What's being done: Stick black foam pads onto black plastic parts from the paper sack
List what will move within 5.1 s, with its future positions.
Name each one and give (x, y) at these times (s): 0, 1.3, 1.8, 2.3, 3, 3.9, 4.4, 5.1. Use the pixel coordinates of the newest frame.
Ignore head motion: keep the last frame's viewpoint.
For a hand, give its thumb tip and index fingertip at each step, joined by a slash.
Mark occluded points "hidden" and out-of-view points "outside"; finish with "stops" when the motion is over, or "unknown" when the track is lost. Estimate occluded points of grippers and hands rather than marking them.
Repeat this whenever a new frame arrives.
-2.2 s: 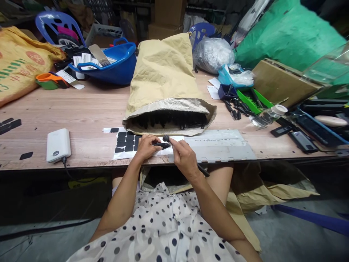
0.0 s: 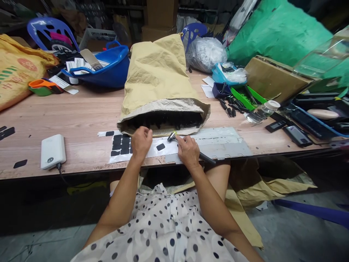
small hammer with black handle: (188, 147) (182, 151) (174, 154) (179, 156) (193, 146) stops
left hand: (150, 131)/(150, 132) (156, 146)/(158, 143) (156, 146)/(157, 146) (155, 146)/(159, 144) (156, 145)/(158, 144) (165, 181)/(166, 179) (149, 123)/(147, 125) (157, 146)/(156, 144)
right hand: (180, 144)/(174, 136) (176, 144)/(170, 136) (166, 148)/(159, 140) (171, 149)/(163, 142) (185, 141)/(178, 135) stops

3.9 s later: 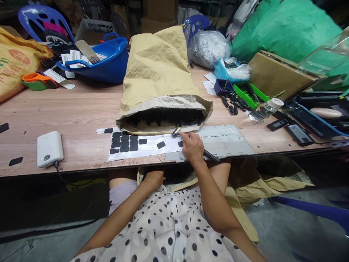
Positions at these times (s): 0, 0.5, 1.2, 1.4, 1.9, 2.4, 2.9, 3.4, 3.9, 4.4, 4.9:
small hammer with black handle: (193, 145) (192, 144) (193, 144) (193, 144) (182, 149) (175, 153) (183, 151) (193, 144) stops
black plastic part: hidden hidden (160, 141) (159, 143) (160, 143) (155, 143) (160, 143) (159, 144) (176, 175) hidden hidden
left hand: (164, 178)/(166, 177) (149, 120)/(147, 122) (157, 144)/(156, 142) (158, 146)/(158, 143) (158, 145)/(159, 142) (158, 145)/(156, 145) (158, 145)/(159, 142) (158, 145)/(159, 143) (172, 175)/(175, 175) (162, 174)/(164, 172) (141, 123)/(137, 123)
right hand: (185, 139)/(178, 132) (184, 139)/(178, 132) (185, 138)/(179, 133) (184, 138)/(179, 132) (175, 142)/(167, 134) (165, 146)/(158, 139) (174, 143)/(168, 136) (183, 138)/(177, 134) stops

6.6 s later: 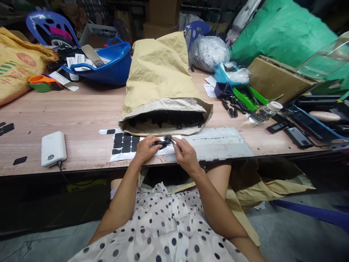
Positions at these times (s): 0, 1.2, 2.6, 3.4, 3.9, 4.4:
small hammer with black handle: (182, 152) (194, 148) (194, 148) (194, 151) (192, 153) (191, 151)
black plastic part: (162, 143) (163, 143) (163, 143) (163, 148) (160, 148) (166, 156)
left hand: (160, 145)/(162, 142) (162, 146)/(163, 139) (159, 143)/(160, 145) (160, 147)/(160, 149) (157, 148)/(158, 150) (163, 158)/(165, 158)
right hand: (176, 144)/(169, 137) (184, 140)/(178, 134) (183, 142)/(180, 138) (184, 146)/(181, 142) (182, 147)/(178, 143) (180, 145)/(178, 142)

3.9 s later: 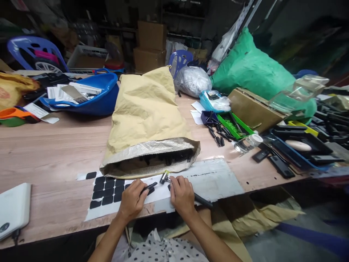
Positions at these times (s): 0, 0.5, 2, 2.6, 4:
black plastic part: (149, 187) (156, 199) (149, 178) (151, 181) (151, 182)
left hand: (146, 189)/(147, 190) (152, 204)/(155, 201) (147, 181)/(146, 179) (151, 184)/(153, 180) (151, 184)/(153, 180)
right hand: (173, 183)/(169, 177) (171, 180)/(169, 176) (172, 177)/(170, 174) (171, 179)/(165, 171) (176, 175)/(171, 169)

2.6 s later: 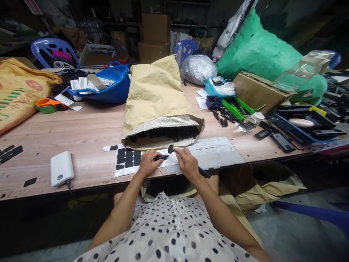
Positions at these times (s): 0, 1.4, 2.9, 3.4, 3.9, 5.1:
small hammer with black handle: (187, 161) (193, 160) (191, 159) (191, 158) (192, 158) (180, 164)
black plastic part: hidden hidden hidden (148, 145) (162, 157) (161, 157)
left hand: (161, 159)/(163, 157) (161, 160)/(162, 157) (143, 141)/(141, 139) (150, 146)/(149, 139) (161, 160)/(162, 156) (162, 161)/(160, 149)
right hand: (178, 154)/(173, 148) (182, 151)/(178, 147) (181, 152)/(178, 150) (180, 152)/(178, 149) (181, 152)/(178, 149) (169, 156)/(163, 151)

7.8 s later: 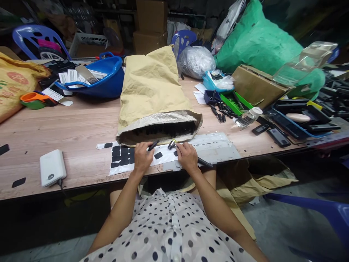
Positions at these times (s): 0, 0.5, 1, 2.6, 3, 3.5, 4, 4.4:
small hammer with black handle: (189, 154) (189, 155) (179, 164) (191, 155) stops
black plastic part: (153, 146) (160, 153) (158, 154) (161, 152) (173, 181) hidden hidden hidden
left hand: (151, 149)/(152, 145) (158, 156)/(160, 154) (158, 156)/(159, 154) (158, 154)/(160, 153) (171, 183)/(172, 186) (160, 153)/(161, 154) unknown
right hand: (178, 148)/(174, 145) (178, 147)/(175, 144) (168, 155)/(162, 149) (181, 149)/(177, 146) stops

